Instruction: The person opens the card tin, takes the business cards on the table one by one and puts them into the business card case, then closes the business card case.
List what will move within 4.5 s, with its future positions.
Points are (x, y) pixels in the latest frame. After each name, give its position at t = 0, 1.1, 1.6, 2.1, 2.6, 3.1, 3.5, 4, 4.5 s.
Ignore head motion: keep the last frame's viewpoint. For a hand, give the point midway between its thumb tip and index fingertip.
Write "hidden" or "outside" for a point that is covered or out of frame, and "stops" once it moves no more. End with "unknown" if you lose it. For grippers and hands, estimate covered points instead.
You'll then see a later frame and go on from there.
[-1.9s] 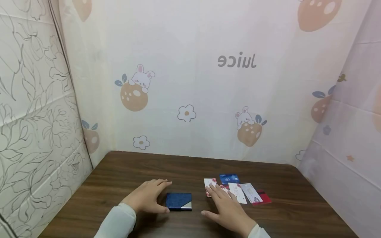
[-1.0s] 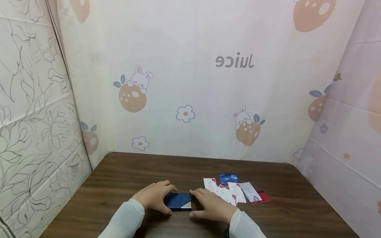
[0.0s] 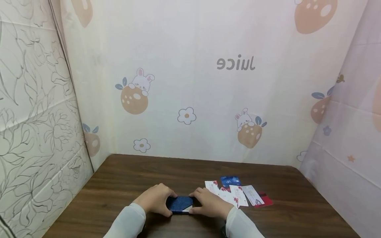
left hand: (179, 207) (179, 206) (176, 192) (176, 186) (177, 190) (177, 193) (178, 197) stops

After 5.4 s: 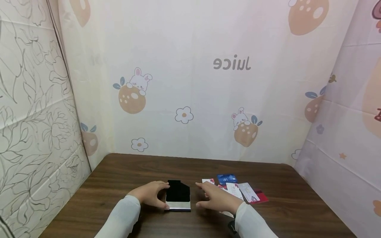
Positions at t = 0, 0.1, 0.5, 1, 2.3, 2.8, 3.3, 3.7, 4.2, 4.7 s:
white business card with red flowers: (227, 214) (227, 214) (227, 214) (227, 214) (227, 206) (227, 205) (228, 204) (226, 205) (226, 202) (226, 201)
right hand: (201, 195) (204, 194) (215, 193) (232, 196) (235, 204) (236, 204) (235, 201) (235, 202) (234, 198) (233, 197)

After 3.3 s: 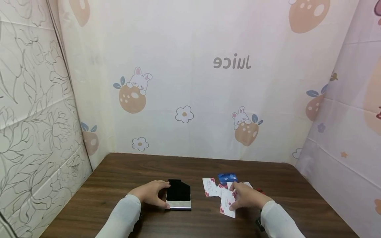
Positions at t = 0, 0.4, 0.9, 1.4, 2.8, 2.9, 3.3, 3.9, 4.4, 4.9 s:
white business card with red flowers: (228, 204) (226, 204) (226, 201) (226, 200) (218, 195) (216, 194) (208, 191) (191, 185) (181, 185) (179, 188)
right hand: (235, 200) (235, 201) (234, 198) (233, 196) (225, 190) (224, 189) (217, 187) (200, 181) (190, 181) (187, 184)

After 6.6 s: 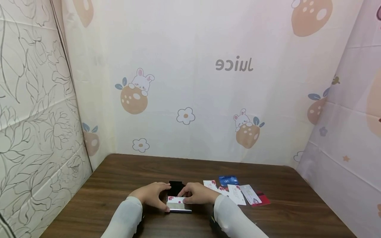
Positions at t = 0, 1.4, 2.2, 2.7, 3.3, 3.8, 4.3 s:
right hand: (186, 201) (205, 187) (218, 189) (219, 193) (219, 194) (219, 195) (219, 191)

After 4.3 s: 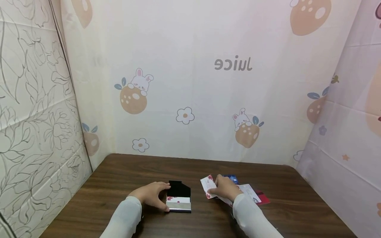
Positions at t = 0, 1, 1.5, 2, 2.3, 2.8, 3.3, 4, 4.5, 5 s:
white business card with red flowers: (209, 186) (207, 185) (206, 182) (200, 181) (194, 182) (184, 184) (179, 189) (178, 195) (178, 197) (177, 199)
right hand: (218, 190) (219, 183) (217, 179) (212, 177) (206, 178) (196, 180) (190, 183) (189, 191) (188, 195) (189, 200)

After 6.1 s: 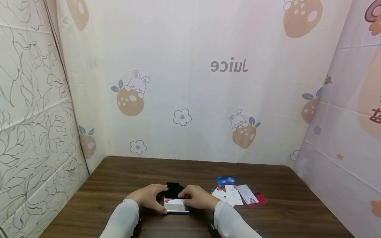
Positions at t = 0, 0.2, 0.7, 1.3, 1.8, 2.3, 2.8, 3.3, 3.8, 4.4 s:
right hand: (187, 201) (188, 200) (198, 197) (215, 194) (225, 195) (232, 198) (233, 200) (233, 200) (233, 201) (230, 198)

